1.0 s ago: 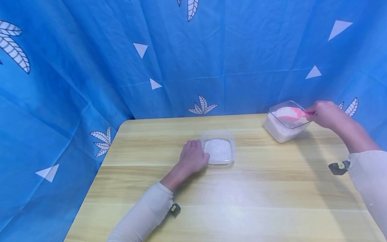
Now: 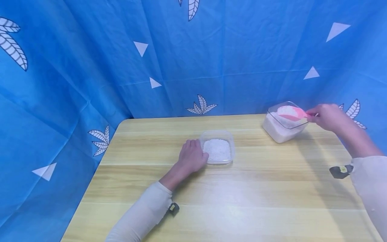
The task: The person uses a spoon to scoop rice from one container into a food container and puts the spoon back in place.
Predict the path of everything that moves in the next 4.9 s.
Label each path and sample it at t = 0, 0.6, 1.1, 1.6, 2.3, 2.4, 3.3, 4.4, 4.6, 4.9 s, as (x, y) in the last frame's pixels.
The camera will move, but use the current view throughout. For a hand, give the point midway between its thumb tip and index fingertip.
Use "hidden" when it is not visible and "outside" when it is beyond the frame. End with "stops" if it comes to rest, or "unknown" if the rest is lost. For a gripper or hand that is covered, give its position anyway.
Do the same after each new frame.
pink plastic scoop: (294, 113) (292, 112) (283, 113) (272, 116) (259, 123) (257, 123) (240, 131) (226, 136) (223, 137) (222, 137)
right hand: (307, 117) (306, 114) (296, 115) (285, 119) (270, 125) (268, 126) (251, 133) (236, 138) stops

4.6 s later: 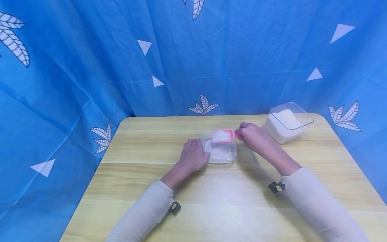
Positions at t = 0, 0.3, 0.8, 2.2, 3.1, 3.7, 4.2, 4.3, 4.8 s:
pink plastic scoop: (225, 136) (224, 136) (228, 136) (231, 134) (234, 133) (238, 131) (247, 128) (249, 127) (260, 120)
right hand: (235, 137) (237, 137) (241, 136) (243, 132) (247, 129) (253, 127) (263, 125) (265, 124) (276, 118)

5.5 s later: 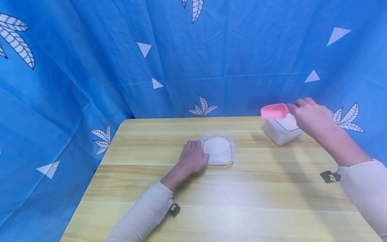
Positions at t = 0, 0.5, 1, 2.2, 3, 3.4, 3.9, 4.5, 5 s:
pink plastic scoop: (276, 112) (282, 110) (290, 109) (294, 112) (287, 120) stops
right hand: (292, 111) (299, 111) (307, 109) (307, 112) (296, 118) (290, 122) (292, 122) (295, 122) (297, 122)

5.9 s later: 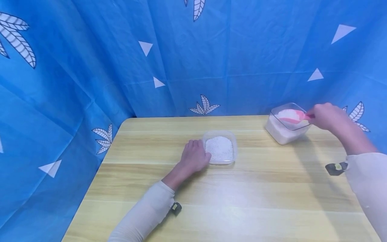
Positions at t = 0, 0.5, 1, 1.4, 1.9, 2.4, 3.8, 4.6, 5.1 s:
pink plastic scoop: (294, 116) (296, 117) (297, 116) (295, 114) (290, 114) (278, 118) (248, 138) (245, 141) (244, 142)
right hand: (306, 120) (308, 120) (310, 119) (309, 118) (304, 118) (290, 121) (260, 139) (257, 142) (258, 142)

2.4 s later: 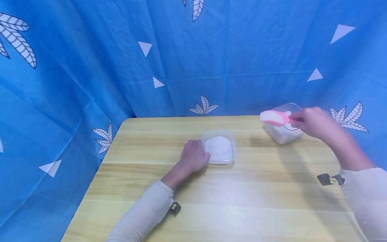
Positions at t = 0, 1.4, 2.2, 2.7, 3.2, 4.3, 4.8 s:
pink plastic scoop: (277, 118) (247, 138) (244, 141) (243, 142) (243, 144) (241, 146) (238, 146)
right hand: (289, 122) (259, 139) (256, 142) (257, 142) (257, 144) (255, 143) (253, 144)

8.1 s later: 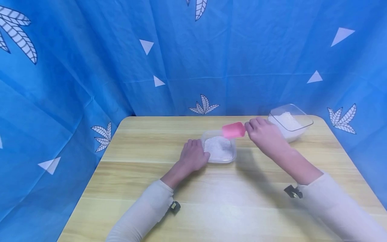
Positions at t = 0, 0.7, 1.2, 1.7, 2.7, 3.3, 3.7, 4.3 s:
pink plastic scoop: (235, 130) (267, 114) (284, 110) (292, 109) (294, 116) (287, 120) (282, 121) (281, 122)
right hand: (252, 127) (285, 115) (302, 111) (311, 111) (311, 115) (296, 118) (288, 121) (288, 122)

